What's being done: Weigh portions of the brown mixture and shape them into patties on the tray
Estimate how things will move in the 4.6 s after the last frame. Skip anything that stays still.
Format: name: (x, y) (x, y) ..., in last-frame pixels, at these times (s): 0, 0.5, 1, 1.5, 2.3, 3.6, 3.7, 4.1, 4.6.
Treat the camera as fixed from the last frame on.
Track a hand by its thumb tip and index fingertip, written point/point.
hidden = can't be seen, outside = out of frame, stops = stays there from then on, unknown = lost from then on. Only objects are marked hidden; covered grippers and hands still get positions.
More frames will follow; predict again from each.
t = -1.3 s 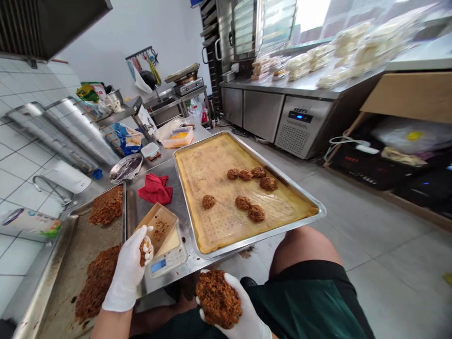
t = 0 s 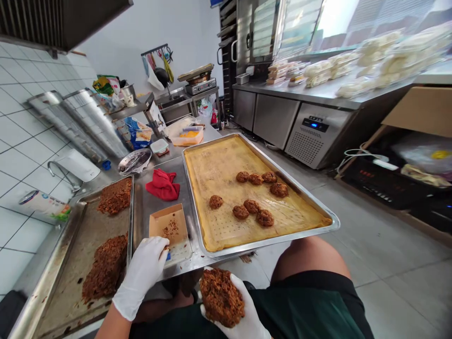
large lump of brown mixture: (222, 298) (225, 306) (220, 307) (222, 310) (217, 312) (228, 302) (228, 300) (225, 309) (224, 299)
small brown patty: hidden hidden hidden hidden (188, 294) (164, 231) stops
left hand: (164, 249)/(170, 245) (220, 305)/(211, 272) (213, 291)/(214, 286) (208, 290)/(212, 288) (200, 280)/(198, 295) (148, 236)/(154, 227) (150, 245)/(153, 239) (201, 298)/(212, 280) (164, 249)/(171, 244)
right hand: (229, 274)/(211, 274) (235, 275)/(208, 278) (218, 277)/(209, 279) (217, 282)/(207, 286) (220, 297)/(205, 283) (234, 283)/(215, 275) (234, 282)/(215, 274) (226, 288)/(213, 289) (229, 281)/(212, 276)

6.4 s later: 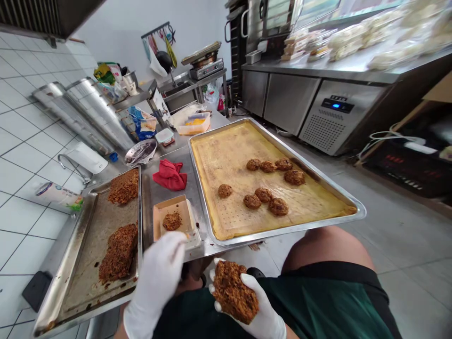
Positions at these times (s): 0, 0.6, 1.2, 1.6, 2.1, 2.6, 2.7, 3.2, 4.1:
small brown patty: (172, 221) (172, 222) (171, 221) (171, 221) (171, 221) (169, 219) (167, 215) (153, 219) (173, 241)
left hand: (180, 245)/(188, 241) (168, 228)/(170, 225) (162, 223)/(166, 220) (219, 285)/(227, 287) (163, 219)/(169, 208) (171, 218)/(175, 215) (170, 215)/(174, 213) (162, 208)/(164, 208) (168, 227)/(177, 226)

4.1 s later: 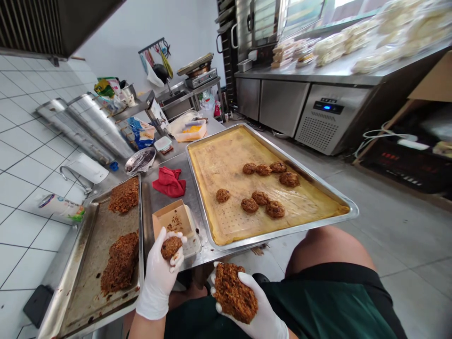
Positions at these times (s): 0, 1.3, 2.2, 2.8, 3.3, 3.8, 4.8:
large lump of brown mixture: (235, 293) (247, 304) (227, 302) (229, 296) (234, 289) (231, 291) (229, 289)
small brown patty: (171, 248) (267, 181) stops
small brown patty: hidden hidden hidden (209, 288) (212, 286) (169, 232) (172, 228)
left hand: (167, 234)/(176, 233) (240, 289)/(237, 259) (216, 283)/(219, 294) (213, 280)/(214, 275) (217, 286)/(216, 269) (174, 233)/(174, 225) (214, 294)/(218, 281)
right hand: (237, 272)/(219, 270) (259, 278)/(225, 269) (223, 281)/(212, 271) (226, 290)/(220, 270) (236, 277)/(225, 266) (237, 276)/(225, 265) (235, 275)/(220, 258)

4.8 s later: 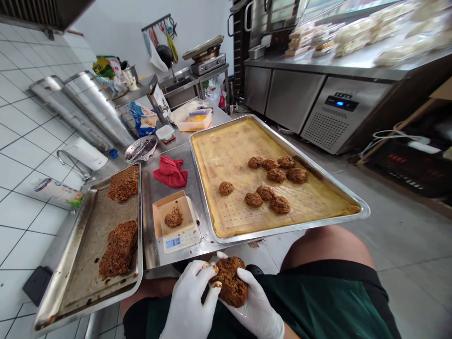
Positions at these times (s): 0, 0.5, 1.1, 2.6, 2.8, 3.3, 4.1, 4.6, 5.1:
small brown patty: (174, 218) (173, 218) (175, 218) (178, 218) (175, 215) (160, 213) (177, 215) (203, 222) (260, 173)
left hand: (214, 285)/(219, 273) (168, 219)/(171, 214) (168, 220)/(169, 221) (177, 221)/(183, 212) (178, 216)/(182, 211) (165, 199)/(167, 208) (172, 207)/(176, 202) (210, 213)/(208, 205) (209, 196)/(210, 187)
right hand: (237, 268)/(221, 251) (238, 268)/(220, 252) (238, 268)/(224, 258) (236, 267)/(223, 256) (238, 266)/(225, 256) (238, 265)/(226, 255) (239, 266)/(226, 255) (239, 267)/(226, 257) (241, 267)/(229, 258)

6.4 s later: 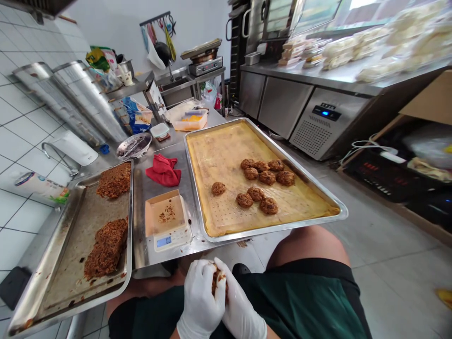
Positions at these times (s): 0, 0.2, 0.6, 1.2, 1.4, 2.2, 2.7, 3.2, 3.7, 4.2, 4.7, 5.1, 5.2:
small portion of brown mixture: hidden hidden hidden (172, 246) (162, 217) (158, 209) stops
left hand: (217, 276)/(220, 273) (217, 269)/(218, 280) (210, 270)/(214, 252) (182, 237)/(179, 239) (167, 215)/(167, 211) (203, 284)/(207, 267) (196, 279)/(202, 270) (158, 209)/(161, 205) (156, 208)/(160, 209) (183, 241)/(187, 238) (205, 277)/(213, 276) (172, 238)/(176, 243) (152, 215)/(154, 219)
right hand: (221, 268)/(214, 263) (220, 264)/(214, 266) (219, 262)/(211, 254) (222, 270)/(216, 264) (218, 271)/(210, 264) (226, 256)/(207, 250) (216, 272)/(207, 259) (216, 270)/(206, 258) (216, 269)/(207, 259) (219, 267)/(208, 258) stops

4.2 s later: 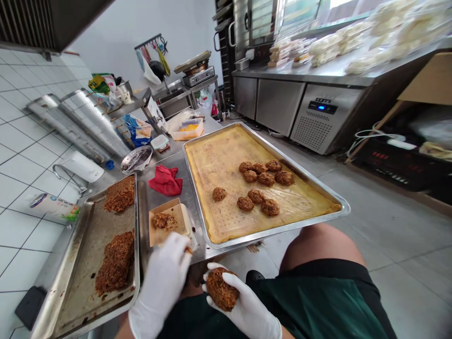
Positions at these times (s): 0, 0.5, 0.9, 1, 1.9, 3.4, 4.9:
small portion of brown mixture: (162, 220) (162, 220) (162, 220) (162, 220) (166, 221) (160, 220) (156, 233)
left hand: (185, 249)/(189, 247) (211, 285)/(219, 284) (174, 247)/(178, 252) (154, 226)/(156, 230) (163, 217)/(165, 219) (199, 279)/(213, 275) (166, 219)/(165, 226)

